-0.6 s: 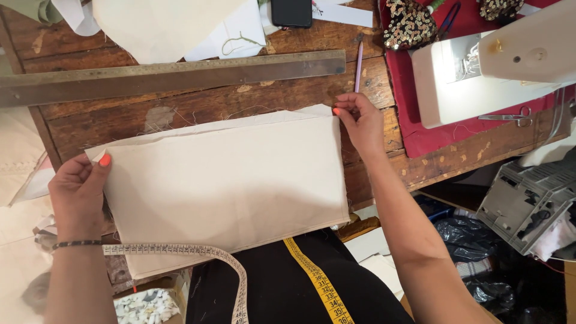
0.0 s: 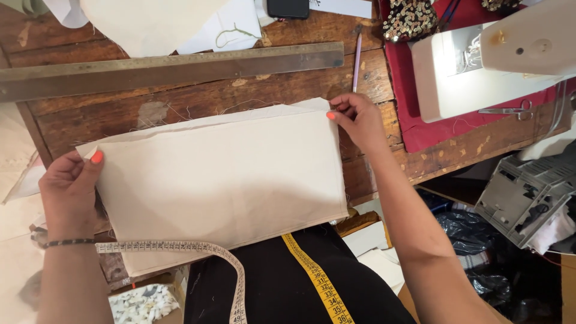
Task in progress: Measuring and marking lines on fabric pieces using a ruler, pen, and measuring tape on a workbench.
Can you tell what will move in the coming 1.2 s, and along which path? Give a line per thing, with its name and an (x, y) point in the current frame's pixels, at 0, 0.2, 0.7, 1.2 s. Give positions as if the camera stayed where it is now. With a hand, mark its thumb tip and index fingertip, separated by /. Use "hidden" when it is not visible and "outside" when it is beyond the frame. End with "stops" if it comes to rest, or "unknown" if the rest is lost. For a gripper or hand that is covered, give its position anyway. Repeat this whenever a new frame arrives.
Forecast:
right hand: (329, 114)/(333, 105) (331, 114)/(334, 105) (420, 28)/(402, 15) outside

